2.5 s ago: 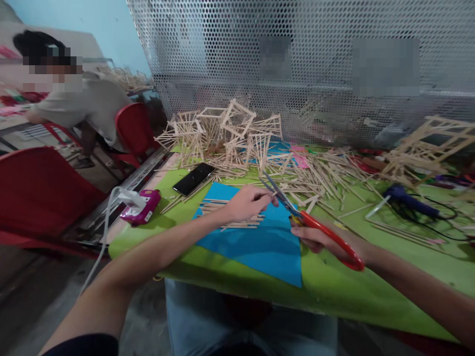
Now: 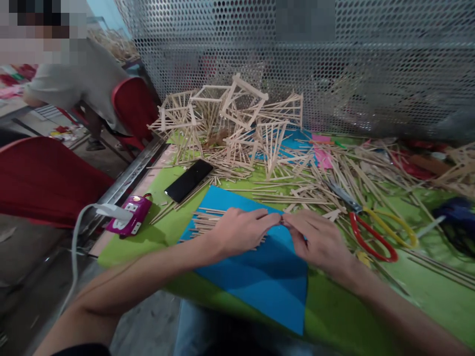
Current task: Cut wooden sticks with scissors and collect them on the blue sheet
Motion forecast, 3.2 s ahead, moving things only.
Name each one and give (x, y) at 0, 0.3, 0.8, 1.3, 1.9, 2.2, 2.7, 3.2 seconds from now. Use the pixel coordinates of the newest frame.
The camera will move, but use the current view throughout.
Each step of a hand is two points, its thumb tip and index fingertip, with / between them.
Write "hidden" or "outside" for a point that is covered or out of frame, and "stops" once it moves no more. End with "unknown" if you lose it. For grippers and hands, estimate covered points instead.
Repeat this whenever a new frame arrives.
thin wooden stick: (256, 221) (252, 209) (233, 203) (225, 208) (229, 207) (228, 204) (223, 211) (223, 211)
thin wooden stick: hidden hidden hidden hidden hidden hidden (268, 210) (259, 200)
left hand: (266, 225)/(274, 221) (265, 216)/(272, 210) (249, 208)/(248, 208) (245, 215)/(242, 216) (245, 217)/(239, 216) (245, 208)/(240, 209) (268, 195)/(271, 203) (265, 199)/(269, 210)
right hand: (288, 225)/(275, 223) (293, 215)/(282, 214) (326, 197)/(315, 192) (367, 187)/(361, 179) (293, 201)/(286, 197) (297, 198)/(291, 198) (290, 223)/(283, 218) (350, 232)/(361, 225)

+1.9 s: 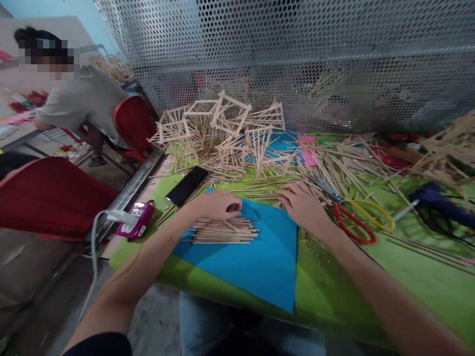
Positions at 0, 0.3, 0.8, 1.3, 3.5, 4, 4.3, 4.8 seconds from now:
red and yellow handled scissors: (347, 209) (347, 209) (347, 209) (343, 206) (306, 245) (307, 244) (308, 243) (361, 224)
thin wooden stick: hidden hidden (255, 204) (246, 196) (241, 238) (240, 237) (239, 236) (239, 216)
left hand: (239, 214)/(234, 214) (239, 207)/(235, 208) (252, 191)/(258, 199) (250, 195)/(257, 205) (266, 214)/(275, 225) (267, 214)/(271, 227) (265, 212)/(268, 225) (257, 199)/(262, 211)
right hand: (282, 197)/(276, 194) (284, 194)/(279, 194) (275, 214)/(270, 212) (336, 221)/(347, 214) (301, 263)/(302, 262) (288, 251)/(316, 262) (289, 254)/(317, 264) (348, 230)/(366, 232)

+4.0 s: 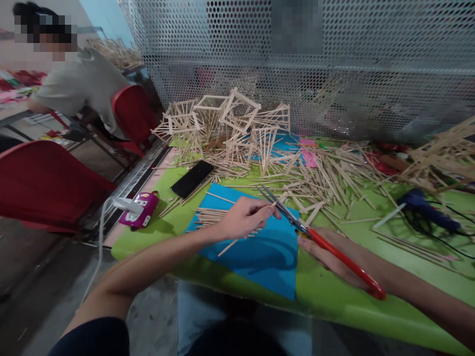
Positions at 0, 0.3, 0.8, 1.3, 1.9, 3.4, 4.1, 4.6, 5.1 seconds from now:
red and yellow handled scissors: (313, 235) (315, 235) (357, 221) (354, 216) (358, 215) stops
thin wooden stick: (249, 228) (248, 228) (248, 209) (244, 220) (252, 224) (254, 231) (254, 233) (251, 219) (257, 215)
left hand: (277, 207)/(278, 221) (275, 205)/(275, 219) (268, 192)/(270, 205) (275, 203)/(275, 218) (285, 224)/(276, 235) (280, 224)/(275, 238) (277, 227)/(271, 241) (273, 213)/(274, 221) (265, 190)/(271, 193)
right hand: (293, 242)/(318, 254) (294, 246)/(319, 256) (345, 228)/(361, 230) (333, 215)/(326, 200) (283, 217)/(275, 216) (290, 220)/(278, 222) (295, 216)/(289, 228) (335, 190)/(328, 184) (358, 221)/(362, 211)

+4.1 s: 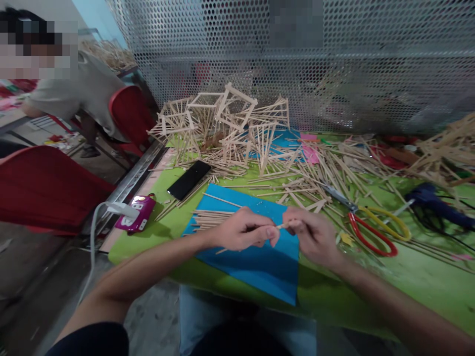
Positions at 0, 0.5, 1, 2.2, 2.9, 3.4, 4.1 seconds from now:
thin wooden stick: (251, 237) (248, 222) (254, 217) (255, 195) (260, 192) stops
left hand: (275, 231)/(269, 245) (271, 215)/(273, 223) (262, 191)/(269, 194) (255, 182)/(255, 187) (269, 203)/(274, 204) (270, 203)/(274, 205) (266, 200)/(267, 207)
right hand: (294, 218)/(288, 230) (337, 188)/(330, 182) (363, 220)/(367, 208) (264, 219)/(264, 229) (268, 217)/(272, 233) (269, 216)/(271, 232) (273, 214)/(268, 228)

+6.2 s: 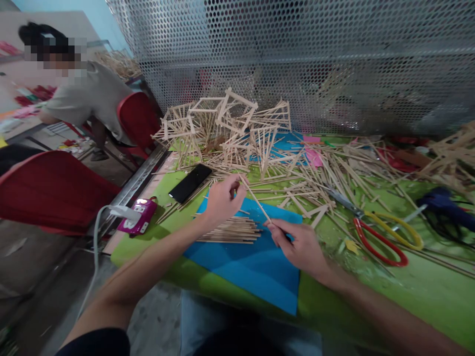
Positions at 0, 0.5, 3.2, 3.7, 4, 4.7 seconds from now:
right hand: (270, 226)/(262, 228) (275, 220)/(267, 229) (370, 158)/(381, 137) (270, 209)/(267, 208) (346, 149)/(349, 122) (275, 222)/(273, 222)

